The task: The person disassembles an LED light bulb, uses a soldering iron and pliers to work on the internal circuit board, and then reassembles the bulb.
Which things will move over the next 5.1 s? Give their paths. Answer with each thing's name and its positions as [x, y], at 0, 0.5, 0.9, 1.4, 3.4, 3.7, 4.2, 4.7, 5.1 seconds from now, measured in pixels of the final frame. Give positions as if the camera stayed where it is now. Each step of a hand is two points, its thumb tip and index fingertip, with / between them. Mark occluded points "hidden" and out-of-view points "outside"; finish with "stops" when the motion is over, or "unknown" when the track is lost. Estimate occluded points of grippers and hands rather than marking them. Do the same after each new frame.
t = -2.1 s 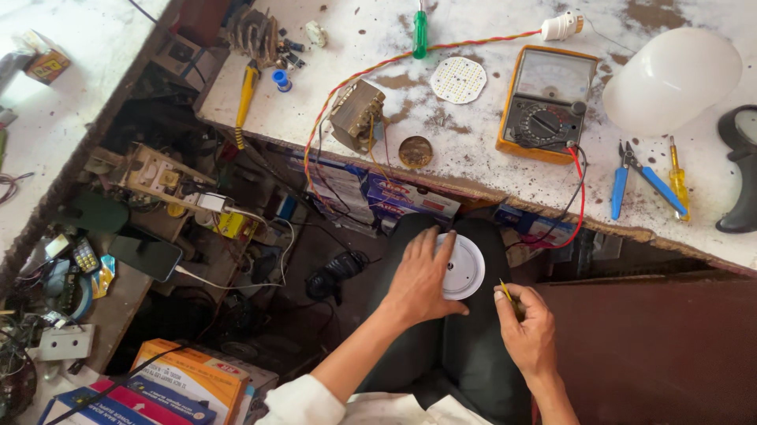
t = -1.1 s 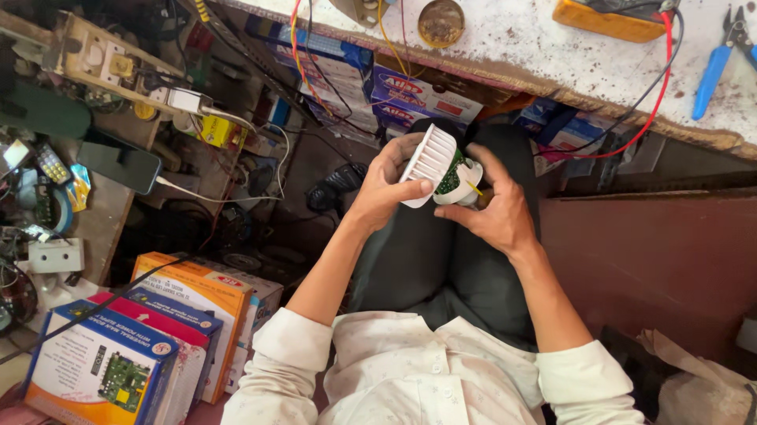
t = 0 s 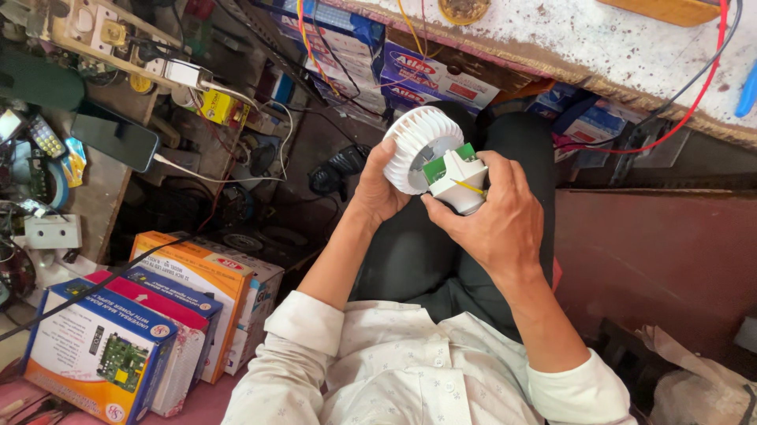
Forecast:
white ribbed bulb housing: [421, 148] [440, 150] [490, 178] [490, 171] hidden hidden hidden hidden hidden
white bulb base with green circuit board: [458, 181] [480, 184] [532, 203] [543, 196] [581, 204] [535, 212] [516, 208] [508, 211] [507, 215]
small yellow screwdriver: [472, 188] [494, 196] [538, 205] [554, 203] hidden [546, 253] [590, 265] [571, 257] [560, 244]
left hand: [389, 140]/[426, 123] [418, 150]/[448, 125] [504, 229]/[474, 143] [505, 223]/[458, 142] [551, 119]/[554, 42] [522, 260]/[536, 159] [503, 240]/[518, 174] [493, 241]/[512, 182] [502, 236]/[514, 188]
right hand: [428, 199]/[478, 157] [449, 200]/[500, 167] [494, 200]/[525, 165] [509, 203]/[540, 171] [535, 231]/[632, 192] [502, 239]/[577, 195] [567, 236]/[579, 221] [551, 232]/[553, 226] [537, 231]/[540, 231]

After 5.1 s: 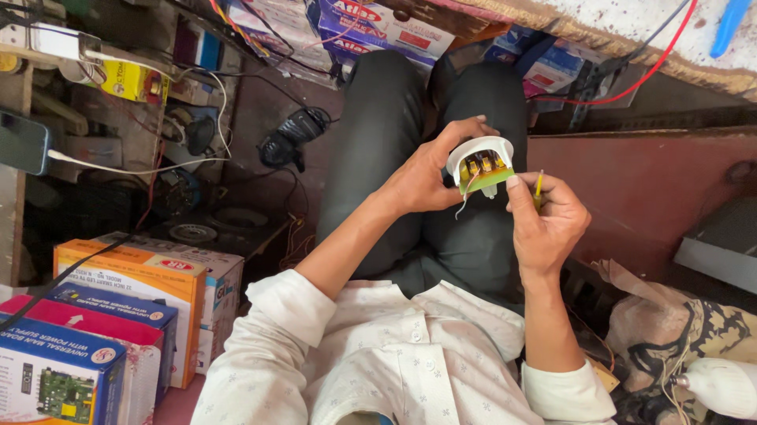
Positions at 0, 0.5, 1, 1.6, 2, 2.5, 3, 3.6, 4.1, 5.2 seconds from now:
small yellow screwdriver: [538, 189] [524, 186] [509, 174] [504, 173] [513, 177] [516, 192] [522, 196] [564, 197] [531, 198] [522, 198]
left hand: [478, 188]/[488, 134] [476, 185]/[489, 133] [472, 185]/[490, 132] [471, 181]/[485, 128] [472, 183]/[486, 128] [484, 182]/[501, 140] [486, 187]/[500, 140] [481, 196]/[496, 120] [482, 194]/[504, 135] [473, 194]/[495, 120]
right hand: [514, 179]/[517, 178] [503, 180]/[498, 191] [495, 170]/[488, 192] [489, 166]/[483, 184] [497, 171]/[486, 188] [499, 182]/[488, 195] [503, 189]/[490, 202] [544, 188]/[535, 182] [509, 193]/[529, 164] [497, 191]/[512, 165]

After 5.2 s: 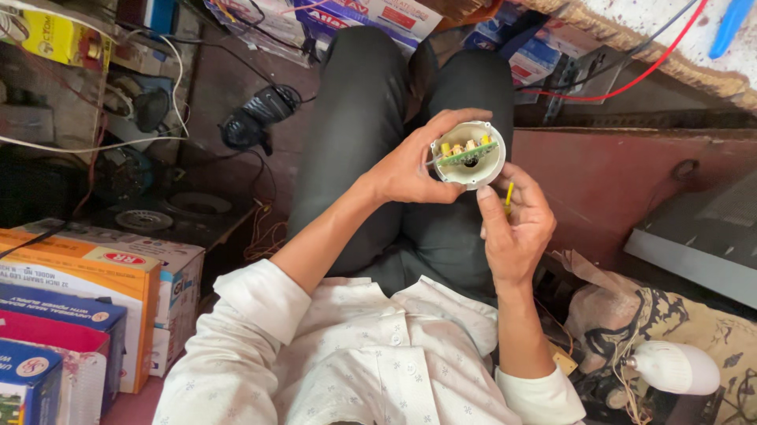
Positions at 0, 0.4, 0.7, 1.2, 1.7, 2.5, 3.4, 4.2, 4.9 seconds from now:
small yellow screwdriver: [509, 197] [500, 208] [499, 210] [497, 210] [492, 201] [494, 199] [494, 203] [489, 201] [487, 201]
left hand: [460, 192]/[487, 115] [453, 190]/[475, 121] [452, 190]/[475, 126] [452, 189]/[478, 125] [452, 178]/[474, 119] [456, 172]/[474, 127] [450, 181]/[487, 127] [458, 170]/[478, 135] [455, 170]/[481, 134]
right hand: [484, 189]/[500, 162] [473, 198]/[490, 172] [474, 198]/[490, 173] [473, 197]/[491, 173] [471, 191]/[485, 169] [471, 186]/[478, 170] [471, 188]/[478, 176] stops

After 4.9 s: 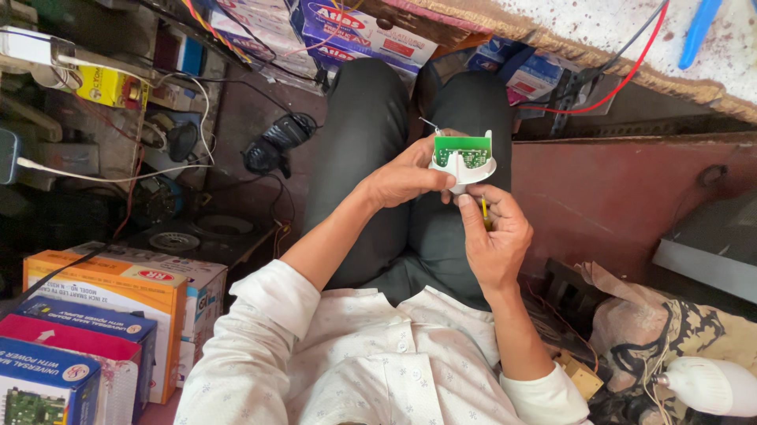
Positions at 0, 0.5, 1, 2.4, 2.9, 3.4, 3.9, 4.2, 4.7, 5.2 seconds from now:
white bulb base with green circuit board: [462, 159] [461, 164] [461, 166] [462, 169] [469, 181] [465, 184] stops
small yellow screwdriver: [484, 210] [484, 211] [484, 211] [499, 212] [525, 221] [489, 197] [489, 191] [486, 193] stops
left hand: [451, 181]/[475, 146] [449, 188]/[477, 146] [447, 195]/[480, 145] [452, 204]/[477, 140] [453, 211]/[488, 153] [455, 211]/[486, 157] [452, 212]/[484, 158] stops
right hand: [465, 198]/[469, 188] [463, 199]/[467, 189] [464, 198]/[467, 190] [480, 200]/[485, 192] [505, 201]/[507, 179] [491, 201]/[480, 175] [484, 199]/[478, 176] [484, 203]/[475, 180] stops

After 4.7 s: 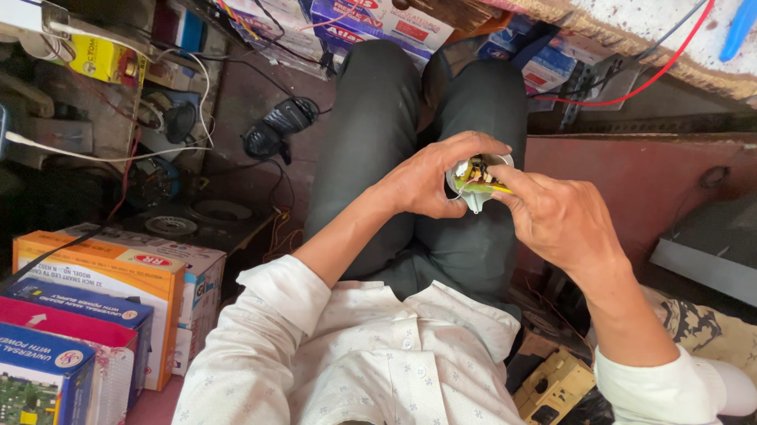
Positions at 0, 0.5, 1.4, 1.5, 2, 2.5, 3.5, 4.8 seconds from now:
white bulb base with green circuit board: [477, 177] [476, 179] [473, 124] [473, 122] [473, 119] [471, 126] [470, 120] [480, 149]
small yellow screwdriver: [500, 189] [500, 188] [508, 101] [505, 96] [507, 92] [511, 76] [513, 79] [525, 143]
left hand: [463, 205]/[505, 152] [461, 205]/[503, 154] [476, 156]/[486, 103] [475, 154]/[484, 102] [475, 147]/[481, 103] [474, 117]/[484, 119] [476, 127]/[476, 114] [479, 190]/[501, 124]
right hand: [499, 196]/[495, 173] [498, 197]/[490, 173] [496, 108]/[500, 115] [493, 103]/[503, 114] [494, 96]/[509, 112] [497, 85]/[510, 121] [503, 88]/[499, 113] [510, 150]/[501, 141]

